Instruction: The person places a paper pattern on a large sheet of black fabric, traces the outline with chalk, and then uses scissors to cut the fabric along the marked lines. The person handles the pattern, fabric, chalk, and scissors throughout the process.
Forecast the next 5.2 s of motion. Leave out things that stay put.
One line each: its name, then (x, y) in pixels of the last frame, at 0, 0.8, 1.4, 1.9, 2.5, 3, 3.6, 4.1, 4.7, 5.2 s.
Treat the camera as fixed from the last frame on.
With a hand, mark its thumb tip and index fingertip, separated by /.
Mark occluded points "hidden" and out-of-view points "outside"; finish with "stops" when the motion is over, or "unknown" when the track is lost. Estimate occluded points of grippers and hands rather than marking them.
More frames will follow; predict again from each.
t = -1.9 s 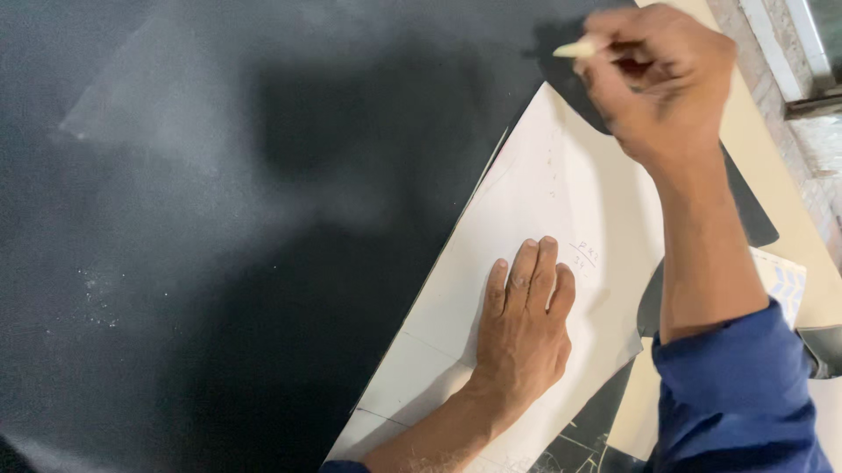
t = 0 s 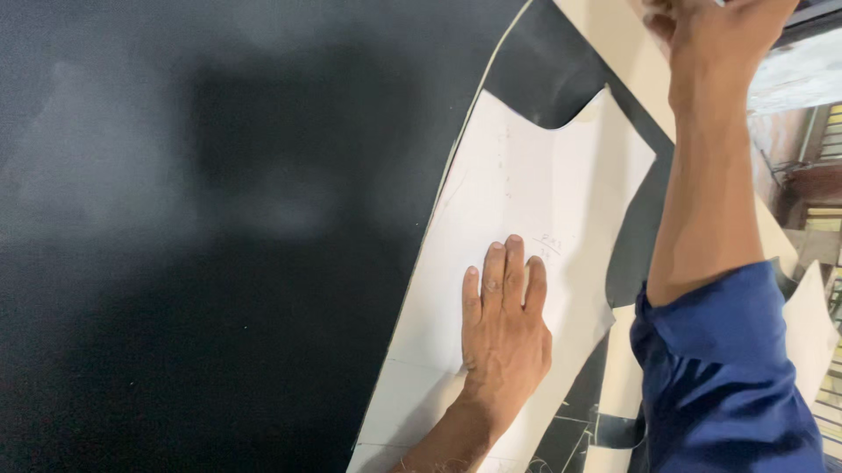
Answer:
pale yellow tailor's chalk: hidden (603, 73) outside (512, 152) (576, 346) outside (547, 428) (456, 353) (479, 376) hidden
left hand: (537, 321)/(533, 260) (544, 327)/(540, 263) (545, 320)/(540, 254) (543, 299)/(543, 238) (527, 300)/(534, 239) (525, 447)/(554, 421) outside outside outside outside
right hand: outside (608, 84)/(613, 75) (556, 8)/outside (521, 161)/(525, 142) (575, 359)/(594, 337) outside/(604, 471) (550, 437)/(557, 417) (465, 360)/(461, 342) (493, 377)/(494, 359) outside

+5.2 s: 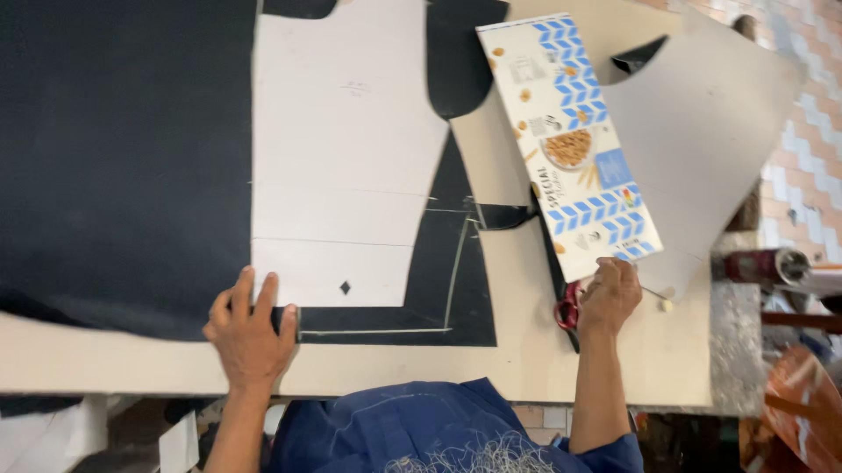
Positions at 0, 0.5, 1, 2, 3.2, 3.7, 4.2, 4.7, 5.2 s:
white paper bodice pattern: (342, 151) (330, 157) (200, 155) (169, 146) (154, 162) stops
cereal box cardboard template: (570, 147) (555, 148) (460, 261) (432, 264) (381, 308) (395, 298) (399, 297) (391, 303) (389, 303)
left hand: (288, 314)/(269, 282) (311, 291)/(246, 261) (29, 225)/outside (262, 217)/(248, 186) (276, 277)/(249, 238) (287, 261)/(266, 233) (290, 249)/(268, 227) (289, 261)/(267, 241) (282, 261)/(257, 240)
right hand: (599, 262)/(593, 257) (604, 250)/(602, 255) (585, 315)/(576, 308) (571, 269)/(568, 260) (512, 273)/(523, 257) (522, 272)/(533, 255) (524, 277)/(534, 261) (520, 276)/(532, 262) (516, 274)/(526, 261)

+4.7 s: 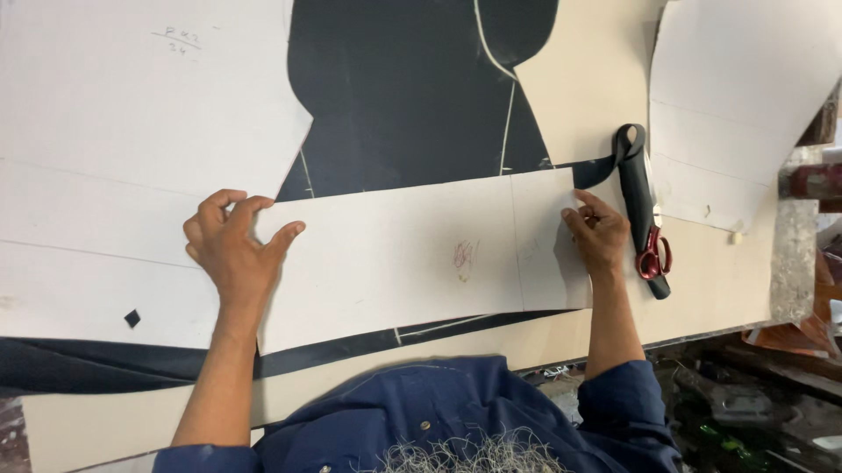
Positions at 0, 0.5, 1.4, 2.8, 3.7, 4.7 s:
pale yellow tailor's chalk: hidden hidden (327, 172) (593, 232) hidden hidden
white paper bodice pattern: (138, 151) (138, 151) (138, 151) (138, 151) (124, 115) (411, 152)
cereal box cardboard template: (421, 256) (419, 256) (399, 237) (399, 237) (475, 238) (421, 202)
left hand: (305, 230)/(275, 210) (297, 229)/(265, 210) (314, 244)/(317, 191) (178, 215)/(89, 170) (114, 259)/outside (427, 281)/(419, 265)
right hand: (564, 212)/(577, 194) (559, 211)/(570, 194) (325, 173)/(314, 166) (591, 207)/(581, 210) (611, 283)/(599, 270) (540, 288)/(520, 275)

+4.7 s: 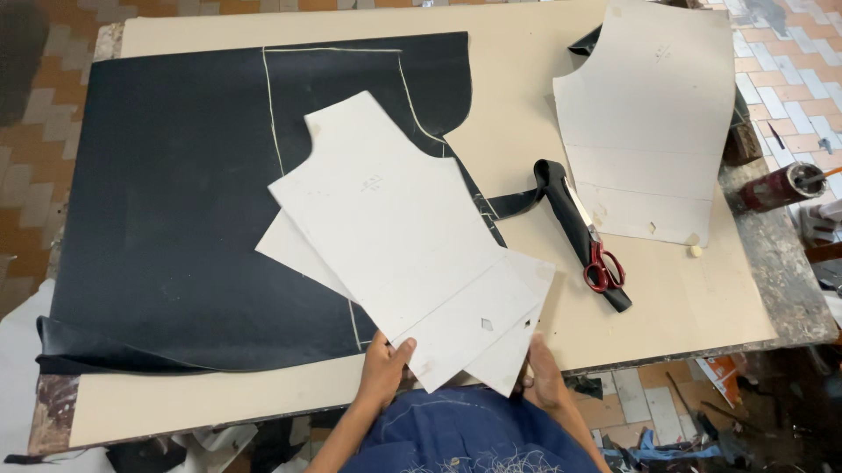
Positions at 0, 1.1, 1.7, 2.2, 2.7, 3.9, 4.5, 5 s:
pale yellow tailor's chalk: hidden hidden hidden (386, 190) (375, 183) (450, 177) stops
white paper bodice pattern: (392, 236) (628, 147) (656, 161) stops
cereal box cardboard template: (408, 276) (509, 109) (574, 113) stops
red-handled scissors: (597, 252) (597, 252) (597, 252) (597, 252) (597, 252) (597, 252) (588, 282) (589, 280)
left hand: (413, 337)/(407, 327) (308, 325)/(287, 311) (290, 300)/(279, 298) (292, 294)/(274, 288) (293, 293)/(275, 286) (292, 296)/(274, 293) (295, 307)/(280, 307) (309, 307)/(290, 297)
right hand: (514, 337)/(500, 331) (636, 269)/(635, 259) (564, 319)/(565, 296) (397, 198)/(394, 182) (393, 187)/(387, 181) (588, 302)/(596, 285) (598, 300)/(605, 289) (585, 293)/(602, 280)

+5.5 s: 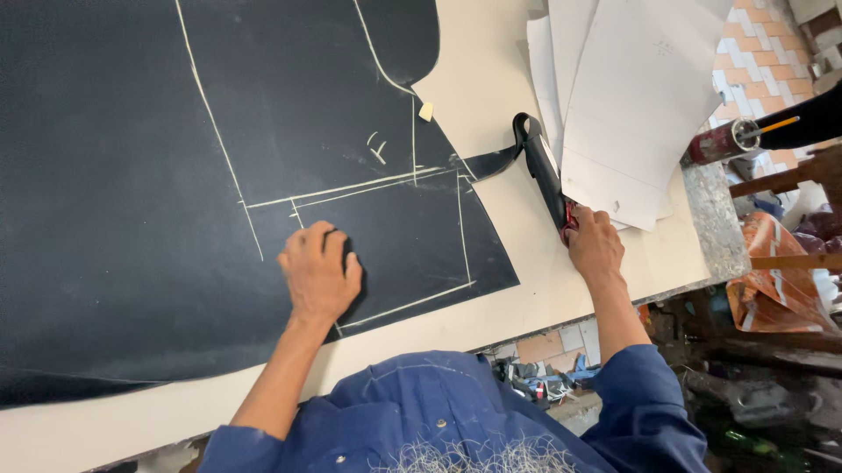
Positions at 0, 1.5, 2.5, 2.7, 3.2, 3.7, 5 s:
red-handled scissors: (570, 213) (511, 351) (491, 307) (488, 303) (477, 271) (466, 237) (526, 254)
left hand: (353, 261)/(342, 240) (391, 266)/(386, 244) (393, 271)/(388, 250) (393, 269)/(388, 249) (392, 269)/(387, 249) (393, 269)/(387, 248) (385, 262)/(366, 240)
right hand: (571, 236)/(580, 214) (522, 379)/(514, 393) (480, 335)/(498, 353) (475, 327)/(493, 347) (462, 285)/(478, 307) (452, 253)/(474, 277) (547, 280)/(574, 281)

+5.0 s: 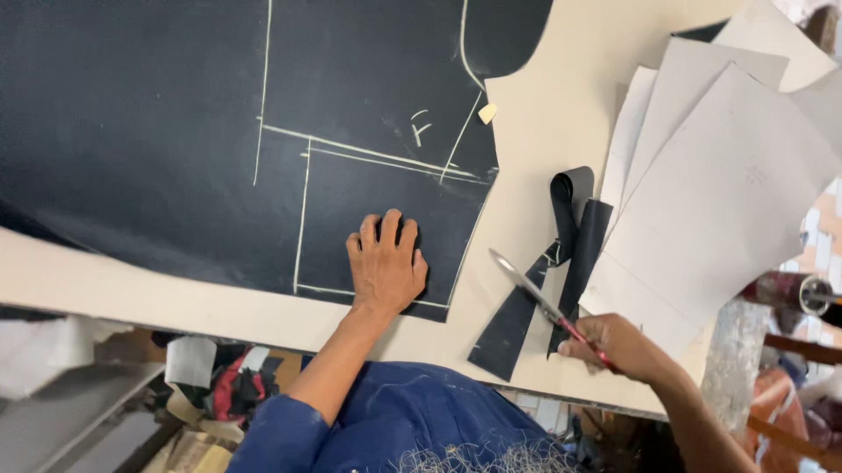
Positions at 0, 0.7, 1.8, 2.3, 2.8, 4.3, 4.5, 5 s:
red-handled scissors: (553, 313) (537, 202) (502, 189) (477, 181) (451, 177) (473, 305) (450, 390) (346, 367)
left hand: (418, 255)/(411, 226) (447, 272)/(411, 237) (446, 261)/(413, 235) (443, 259)/(408, 234) (442, 259)/(405, 234) (418, 261)/(399, 232) (364, 232)/(366, 215) (267, 229)/(314, 170)
right hand: (562, 348)/(585, 361) (550, 225)/(580, 218) (513, 216)/(542, 208) (484, 214)/(520, 201) (457, 212)/(490, 195) (471, 347)/(484, 343) (455, 426)/(464, 432) (355, 392)/(358, 409)

